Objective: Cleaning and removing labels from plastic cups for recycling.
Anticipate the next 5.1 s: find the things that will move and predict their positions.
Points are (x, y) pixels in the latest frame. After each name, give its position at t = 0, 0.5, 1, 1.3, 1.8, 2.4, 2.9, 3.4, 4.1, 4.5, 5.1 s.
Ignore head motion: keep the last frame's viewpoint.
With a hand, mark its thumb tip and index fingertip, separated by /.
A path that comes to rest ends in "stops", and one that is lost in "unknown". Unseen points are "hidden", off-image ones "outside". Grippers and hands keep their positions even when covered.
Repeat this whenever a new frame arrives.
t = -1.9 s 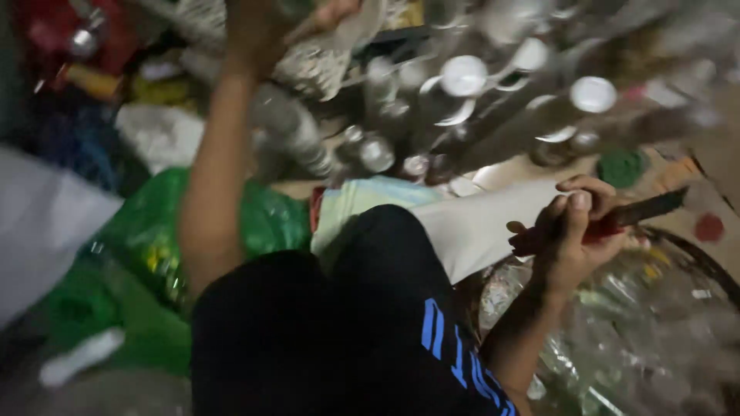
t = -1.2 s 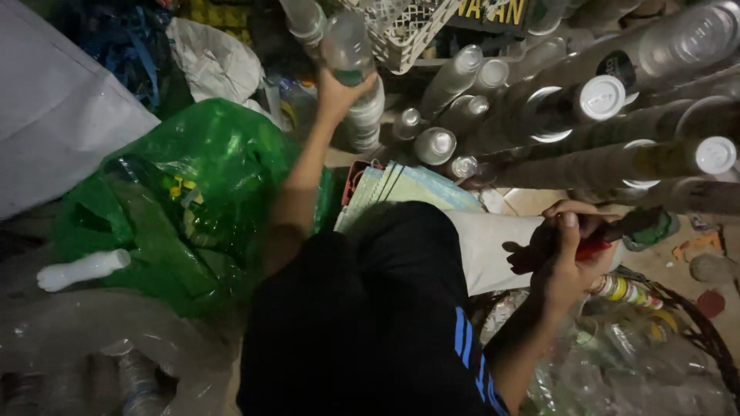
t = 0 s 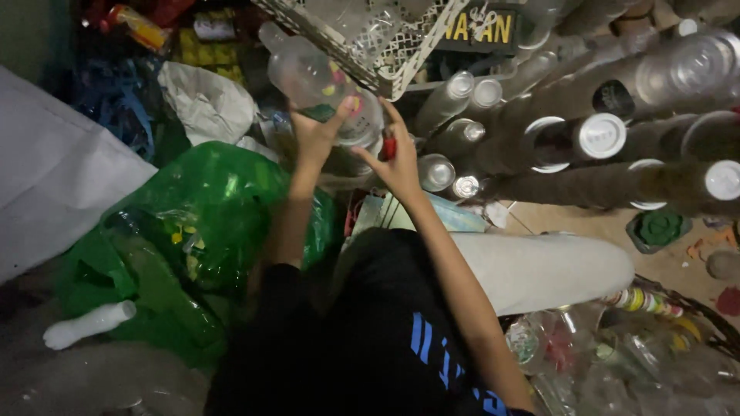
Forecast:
red utility knife: (390, 146) (399, 146) (424, 177) (461, 214) (567, 303) (627, 371) (635, 370) (629, 334) (592, 292) (580, 285) (581, 296)
clear cup with pink and lime print: (314, 81) (318, 69) (301, 33) (305, 19) outside outside outside outside (259, 93) (220, 111) (425, 146)
left hand: (357, 103)/(316, 79) (349, 85)/(314, 68) (329, 54)/(288, 30) (329, 45)/(329, 33) outside (522, 58)/(513, 44) (502, 44)/(517, 35) (416, 22)/outside (293, 91)/(209, 57) (262, 107)/(149, 98) (470, 170)/(443, 133)
right hand: (352, 147)/(384, 139) (368, 148)/(394, 118) (397, 173)/(412, 158) (430, 203)/(444, 205) (554, 272)/(562, 297) (637, 340)/(635, 362) (652, 343)/(650, 363) (644, 309)/(647, 322) (627, 271)/(622, 282) (604, 263)/(598, 272) (608, 268)/(601, 287)

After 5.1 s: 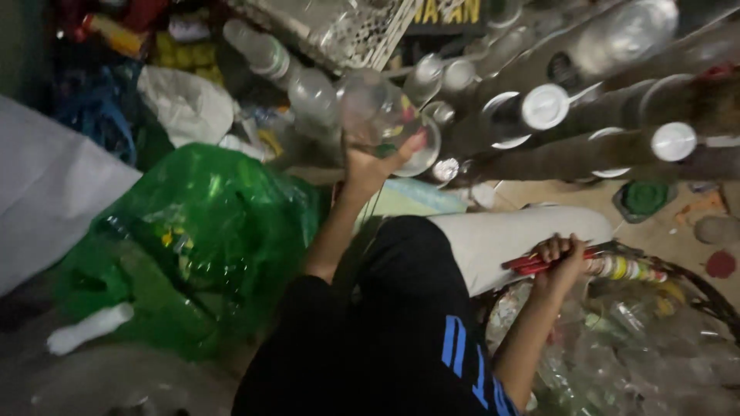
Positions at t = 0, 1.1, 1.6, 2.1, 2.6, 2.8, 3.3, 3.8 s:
red utility knife: (553, 260) (544, 337) (535, 334) (547, 336) (564, 341) (567, 344) (565, 351) (558, 353)
clear cup with pink and lime print: (384, 118) outside outside outside outside outside (554, 9) (525, 33)
left hand: (429, 139)/(400, 104) (623, 18)/outside outside outside outside (620, 0)/outside (550, 38)/outside (527, 54)/(528, 5)
right hand: (576, 231)/(570, 249) (582, 318)/(575, 320) (577, 320)/(569, 321) (580, 322)/(576, 322) (606, 316)/(600, 315) (608, 318)/(598, 319) (606, 325)/(595, 325) (599, 334)/(593, 333)

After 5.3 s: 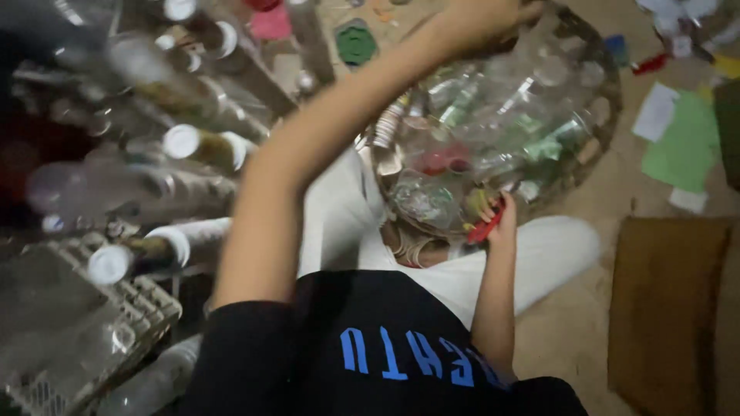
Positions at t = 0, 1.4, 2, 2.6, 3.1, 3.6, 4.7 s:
red utility knife: (488, 223) (459, 229) (458, 231) (457, 235) (471, 226) (495, 208) (507, 223)
clear cup with pink patterned seal: hidden hidden (425, 150) (416, 154) (440, 105) (496, 115) (634, 88)
left hand: (512, 31)/(527, 18) (407, 227)/(427, 209) (407, 136)/(411, 130) (402, 132)/(402, 134) (420, 83)/(422, 72) (464, 95)/(466, 85) (601, 62)/(611, 42)
right hand: (504, 186)/(500, 198) (463, 192)/(463, 201) (460, 197)/(462, 204) (456, 207)/(457, 215) (486, 191)/(482, 192) (529, 173)/(510, 168) (538, 191)/(529, 190)

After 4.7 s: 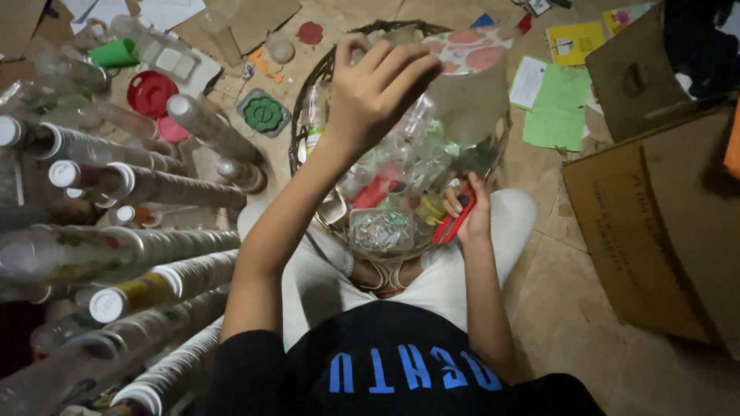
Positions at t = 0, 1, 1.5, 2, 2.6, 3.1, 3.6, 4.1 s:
red utility knife: (458, 216) (454, 215) (456, 214) (469, 211) (496, 233) (496, 235) (491, 234) (481, 236)
clear cup with pink patterned seal: (471, 83) (442, 96) (349, 98) (359, 131) (461, 144) (457, 160) stops
left hand: (437, 69)/(433, 52) (410, 70)/(405, 59) (340, 70)/(329, 64) (350, 109)/(346, 102) (453, 127)/(455, 121) (452, 146)/(453, 143) (431, 139)/(433, 133) (337, 147)/(341, 138)
right hand: (474, 178)/(466, 179) (473, 177)/(462, 173) (474, 178)/(464, 175) (493, 177)/(481, 174) (521, 208)/(509, 204) (526, 212)/(510, 208) (518, 207)/(503, 205) (503, 207)/(489, 206)

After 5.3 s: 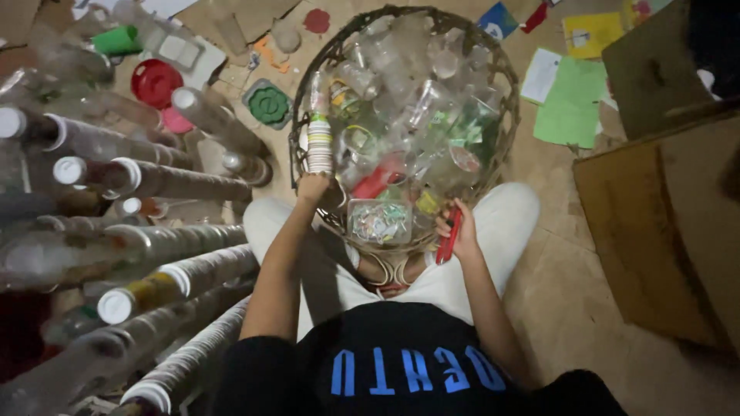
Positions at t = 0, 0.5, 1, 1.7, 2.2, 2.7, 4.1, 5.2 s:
red utility knife: (451, 231) (446, 230) (443, 227) (441, 208) (448, 188) (477, 195) (485, 196) (456, 165)
clear cup with yellow rim and green logo: (361, 144) (361, 144) (364, 137) (363, 167) (354, 192) (359, 203) (446, 160) (465, 168)
short stack of colorful paper cups: (319, 133) (315, 129) (319, 167) stops
left hand: (321, 178)/(323, 180) (323, 171)/(328, 168) (352, 135)/(355, 121) (363, 152)/(359, 143) (360, 168)/(355, 155) (371, 177)/(371, 171) (303, 209)/(303, 200) (354, 222)/(348, 226)
right hand: (459, 196)/(451, 203) (453, 196)/(446, 201) (450, 193)/(441, 198) (436, 173)/(437, 171) (431, 169)/(431, 161) (452, 177)/(460, 166) (472, 165)/(476, 170) (443, 164)/(444, 165)

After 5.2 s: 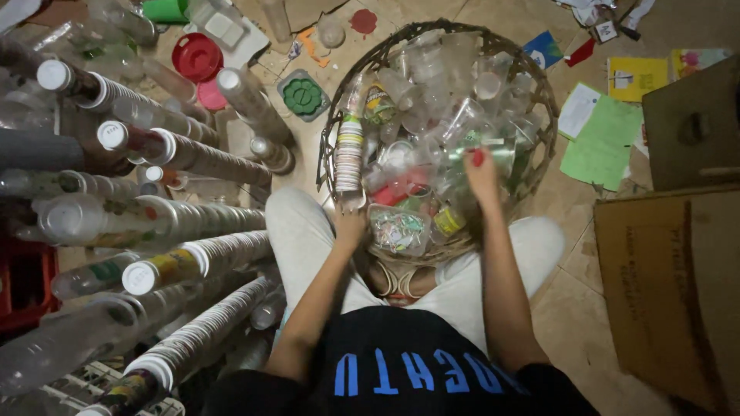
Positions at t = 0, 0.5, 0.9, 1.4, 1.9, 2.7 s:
red utility knife: (478, 157) (443, 170) (429, 186) (455, 195) (467, 215) (470, 223)
clear cup with yellow rim and green logo: (488, 156) (471, 142) stops
left hand: (370, 205)/(363, 208) (376, 245)/(367, 236) (386, 227)/(374, 213) (406, 121)/(412, 106) (403, 120)/(403, 113) (399, 142)/(404, 119)
right hand: (464, 155)/(465, 157) (432, 174)/(437, 172) (418, 190)/(424, 187) (442, 193)/(444, 185) (451, 200)/(451, 194) (457, 203)/(456, 200)

